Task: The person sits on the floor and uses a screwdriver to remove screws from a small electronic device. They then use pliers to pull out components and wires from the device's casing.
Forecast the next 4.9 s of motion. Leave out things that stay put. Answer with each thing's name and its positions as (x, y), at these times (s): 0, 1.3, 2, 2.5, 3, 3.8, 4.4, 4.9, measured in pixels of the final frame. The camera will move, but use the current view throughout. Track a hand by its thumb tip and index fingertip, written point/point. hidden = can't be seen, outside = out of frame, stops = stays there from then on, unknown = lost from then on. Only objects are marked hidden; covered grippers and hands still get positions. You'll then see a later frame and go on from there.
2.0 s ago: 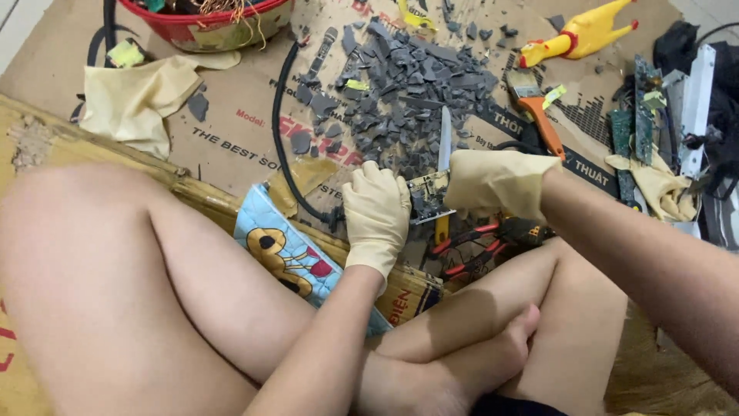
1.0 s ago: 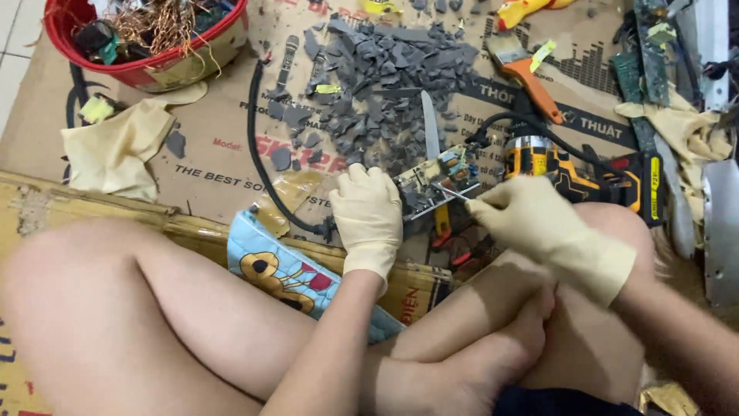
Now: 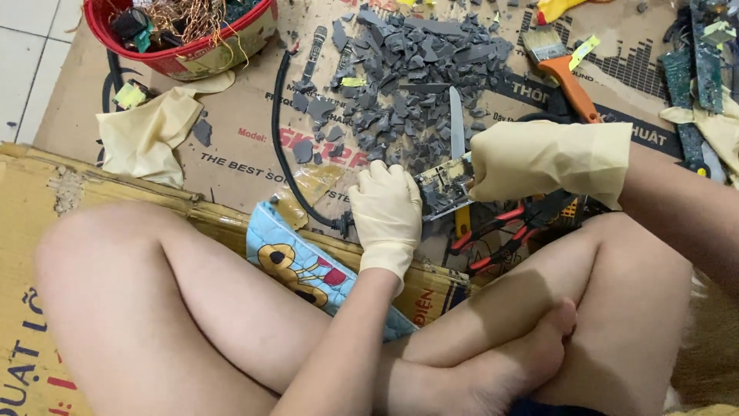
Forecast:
opened power supply circuit board with black cables: (433, 192) (440, 192) (436, 193) (435, 190) (437, 188) (442, 189) (452, 193) (467, 174)
screwdriver with metal shaft: (468, 185) (466, 238) (470, 208) (467, 215) (472, 227) (470, 215) (479, 231) (537, 244)
left hand: (406, 175)/(399, 181) (406, 177)/(399, 185) (406, 178)/(399, 184) (407, 177)/(400, 183) (406, 178)/(401, 187) (408, 173)/(403, 184) (424, 177)/(407, 187) (435, 210)/(406, 180)
right hand: (475, 203)/(503, 200) (459, 246)/(467, 243) (475, 215)/(486, 218) (470, 217)/(491, 235) (465, 237)/(487, 251) (472, 225)/(487, 234) (482, 235)/(480, 264) (531, 244)/(511, 257)

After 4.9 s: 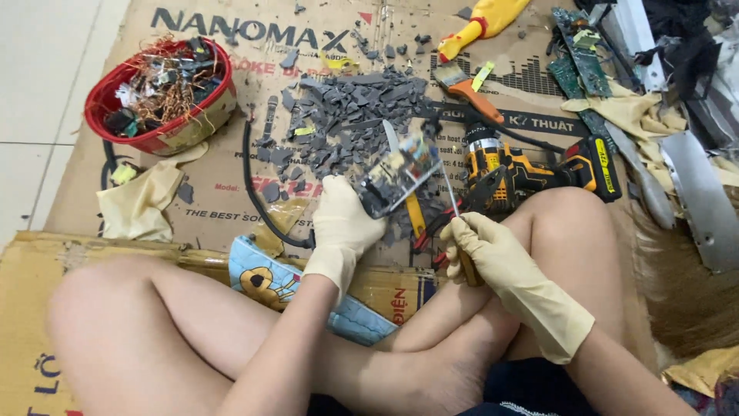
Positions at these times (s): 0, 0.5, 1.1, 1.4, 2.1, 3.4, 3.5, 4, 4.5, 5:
opened power supply circuit board with black cables: (393, 178) (378, 173) (377, 176) (375, 171) (380, 172) (382, 173) (380, 172) (383, 173) (380, 177) (380, 178)
screwdriver with metal shaft: (458, 220) (428, 196) (406, 192) (393, 190) (396, 202) (424, 194) (421, 192) (426, 206) (410, 200) (409, 213)
left hand: (374, 211)/(348, 193) (405, 204)/(351, 201) (405, 208)/(357, 204) (403, 208)/(356, 202) (396, 207)/(361, 207) (410, 207)/(363, 204) (408, 207)/(363, 203) (407, 211)/(364, 203) stops
right hand: (452, 220)/(444, 236) (425, 201)/(430, 214) (413, 187)/(434, 208) (394, 186)/(410, 209) (402, 220)/(409, 224) (427, 196)/(451, 204) (422, 194)/(445, 199) (419, 211)/(440, 218) (407, 201)/(431, 209) (402, 215)/(423, 235)

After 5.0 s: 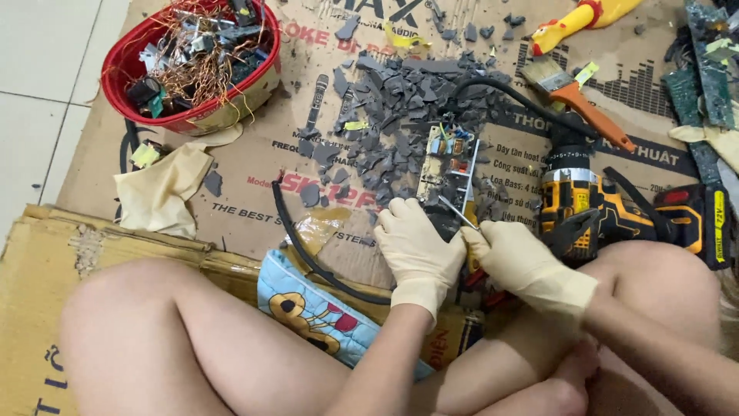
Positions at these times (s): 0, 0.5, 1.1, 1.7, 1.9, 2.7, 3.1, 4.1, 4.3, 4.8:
opened power supply circuit board with black cables: (446, 180) (450, 182) (449, 177) (450, 176) (451, 177) (448, 178) (447, 178) (448, 161) (436, 171) (430, 175)
screwdriver with metal shaft: (471, 225) (480, 218) (484, 215) (485, 205) (476, 205) (475, 219) (472, 229) (515, 213) (527, 201) (507, 199)
left hand: (469, 230)/(417, 212) (469, 233)/(420, 212) (464, 233)/(422, 210) (459, 235)/(422, 210) (460, 237)/(422, 209) (462, 234)/(422, 212) (462, 232)/(421, 212) (481, 188)/(410, 166) (410, 158)/(401, 161) (417, 160)/(431, 159)
right hand: (463, 228)/(483, 253) (478, 219)/(497, 235) (474, 222)/(496, 236) (485, 203)/(508, 213) (477, 207)/(497, 219) (473, 221)/(491, 239) (465, 237)/(481, 254) (516, 222)/(514, 248) (536, 205)/(518, 232) (511, 200)/(495, 232)

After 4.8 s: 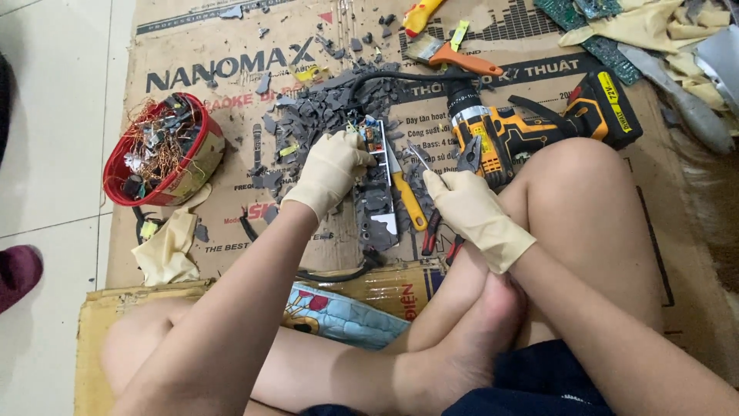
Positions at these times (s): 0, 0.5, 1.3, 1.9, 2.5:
left hand: (360, 172)/(371, 166) (367, 175)/(364, 169) (359, 152)/(360, 144) (361, 164)/(361, 171) (366, 161)/(363, 152)
right hand: (429, 171)/(434, 203) (427, 176)/(433, 209) (420, 178)/(428, 200) (423, 175)/(431, 204) (416, 179)/(427, 203)

